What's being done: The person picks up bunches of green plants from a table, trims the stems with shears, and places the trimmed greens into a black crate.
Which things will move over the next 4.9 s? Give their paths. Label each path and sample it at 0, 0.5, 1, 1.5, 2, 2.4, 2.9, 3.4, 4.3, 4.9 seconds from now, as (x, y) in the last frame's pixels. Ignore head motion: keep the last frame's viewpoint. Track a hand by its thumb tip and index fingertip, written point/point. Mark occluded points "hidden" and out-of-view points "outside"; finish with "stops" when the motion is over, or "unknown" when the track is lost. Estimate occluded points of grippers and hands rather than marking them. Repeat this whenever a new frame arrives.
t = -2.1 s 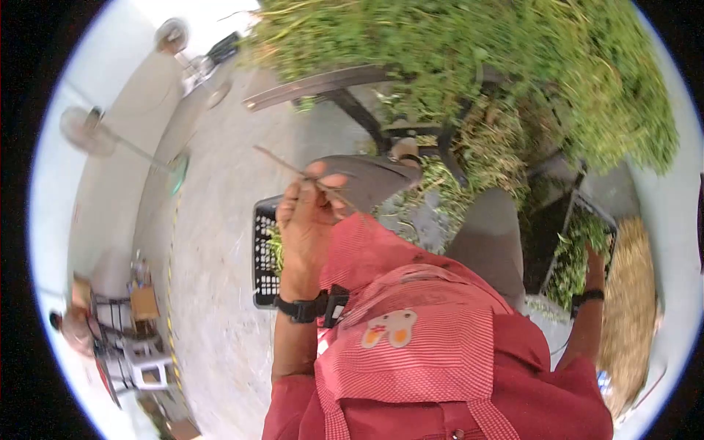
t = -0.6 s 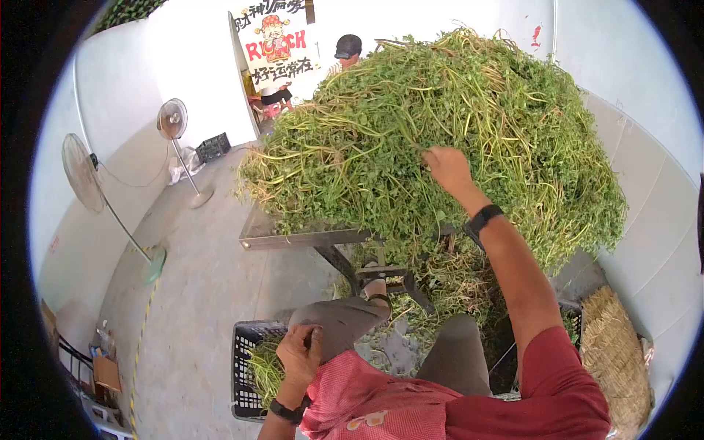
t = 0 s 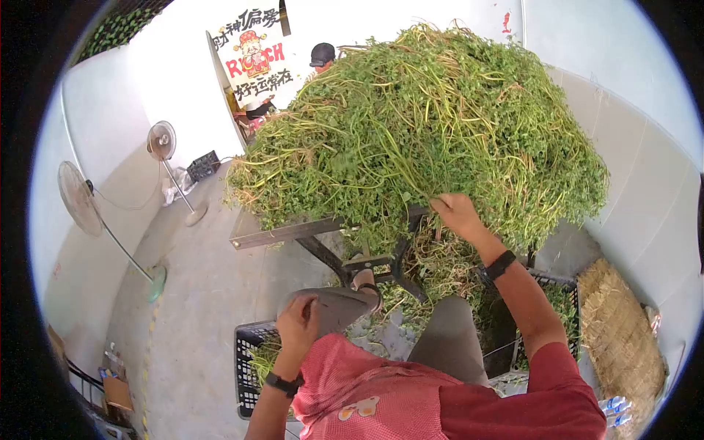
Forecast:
bunch of leafy green stems: (405, 172) (374, 205) (363, 203) (335, 252) (320, 299) (324, 327) (341, 329) (362, 310) (377, 324) (377, 316)
left hand: (315, 304)/(313, 299) (377, 243)/(385, 211) (370, 253)/(376, 229) (265, 279)/(293, 278) (275, 296)/(296, 294) (297, 310)/(315, 309) (322, 321)/(334, 314) (367, 320)/(361, 309) (351, 300)/(349, 300) (375, 318)/(375, 311)
right hand: (431, 201)/(441, 209) (393, 251)/(406, 256) (371, 152)/(385, 163) (392, 151)/(396, 149) (374, 190)/(373, 172) (336, 321)/(335, 318) (359, 321)/(355, 319) (351, 288)/(355, 288) (364, 306)/(360, 302) (375, 283)/(368, 284)

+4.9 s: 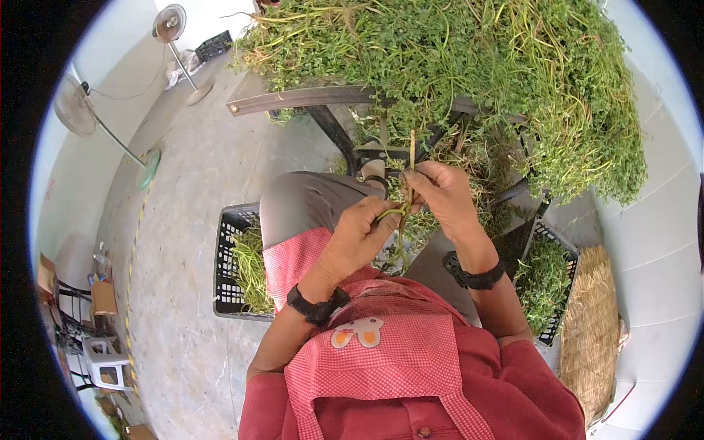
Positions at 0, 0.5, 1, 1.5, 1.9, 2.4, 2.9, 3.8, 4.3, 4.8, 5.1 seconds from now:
bunch of leafy green stems: (400, 218) (390, 211) (402, 199) (411, 195) (399, 197) (412, 211) (404, 209) (353, 229) (392, 223) (346, 233) (343, 218)
left hand: (397, 220)/(398, 210) (361, 197)/(358, 200) (398, 210)/(399, 204) (403, 223)/(403, 210) (372, 204)/(379, 218) (392, 207)/(398, 211) (392, 208)/(400, 220) (383, 198)/(383, 189) (401, 223)/(402, 231) (298, 180)/(316, 187) (297, 171)/(320, 179)
right hand: (409, 173)/(397, 173) (406, 185)/(403, 178) (422, 154)/(420, 165) (426, 167)/(424, 176) (433, 172)/(433, 175) (474, 142)/(464, 152) (472, 139)/(458, 144) (383, 176)/(374, 196) (433, 149)/(417, 161) (470, 155)/(479, 142) (480, 67)/(481, 67)

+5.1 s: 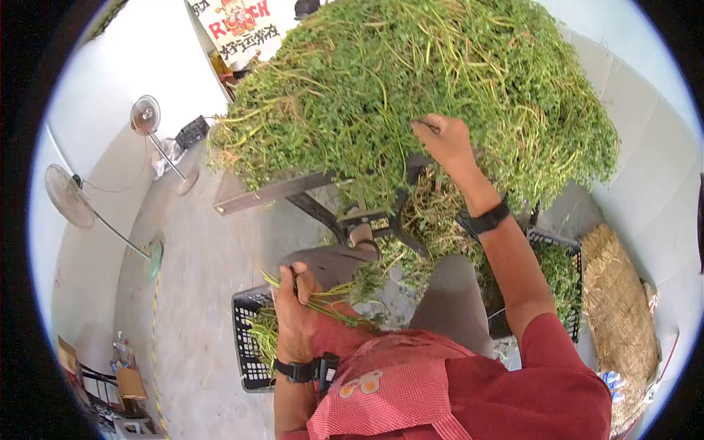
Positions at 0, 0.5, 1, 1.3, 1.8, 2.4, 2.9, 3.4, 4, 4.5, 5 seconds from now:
bunch of leafy green stems: (330, 297) (320, 299) (336, 307) (338, 294) (350, 310) (351, 309) (355, 314) (353, 313) (338, 315) (344, 319) (322, 321)
single green sprig: hidden (387, 86) (392, 134) (389, 232) (349, 275) hidden hidden hidden hidden hidden hidden
left hand: (282, 266)/(303, 269) (286, 269)/(303, 272) (314, 273)/(324, 271) (339, 266)/(343, 262) (342, 276)/(350, 275) (337, 281)/(347, 281) (345, 284)/(356, 284) (332, 280)/(343, 282) (313, 279)/(325, 284) (320, 281)/(333, 287) (260, 286)/(278, 294)
right hand: (415, 125)/(418, 123) (395, 96)/(402, 95) (442, 126)/(432, 115) (405, 225)/(400, 225) (359, 265)/(349, 264) (375, 272)/(371, 276) (364, 291)/(361, 300) (374, 284)/(369, 290) (375, 284)/(369, 287) (367, 314)/(370, 321) (412, 241)/(408, 251)

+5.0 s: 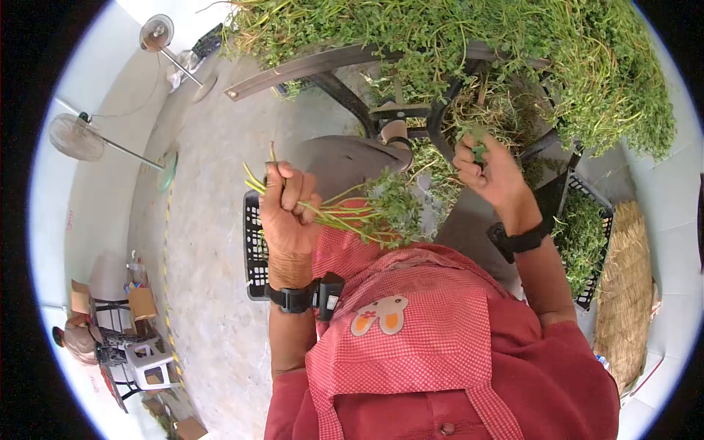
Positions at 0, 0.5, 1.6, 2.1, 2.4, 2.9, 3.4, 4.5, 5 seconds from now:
bunch of leafy green stems: (343, 214) (331, 220) (326, 207) (331, 208) (334, 208) (326, 210) stops
left hand: (266, 164)/(288, 175) (247, 179)/(267, 209) (256, 173)/(275, 190) (260, 178)/(280, 192) (259, 178)/(273, 194) (254, 179)/(274, 198) (257, 179)/(275, 199) (260, 176)/(278, 199) (255, 177)/(269, 197)
right hand: (468, 131)/(462, 142) (364, 193)/(360, 186) (355, 218)/(352, 202) (356, 196)/(361, 184) (417, 135)/(408, 136) (347, 200)/(351, 184) (390, 132)/(400, 127) (357, 188)/(365, 192) (387, 168)/(393, 169)

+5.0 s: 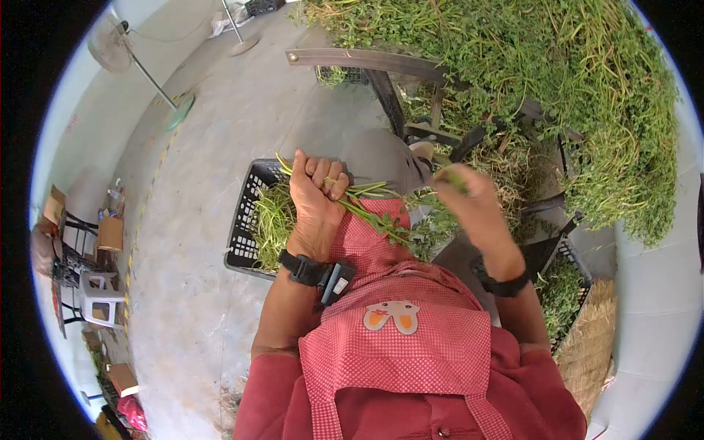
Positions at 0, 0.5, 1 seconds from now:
right hand: (440, 186)/(441, 189) (399, 196)/(408, 197) (410, 186)/(418, 192)

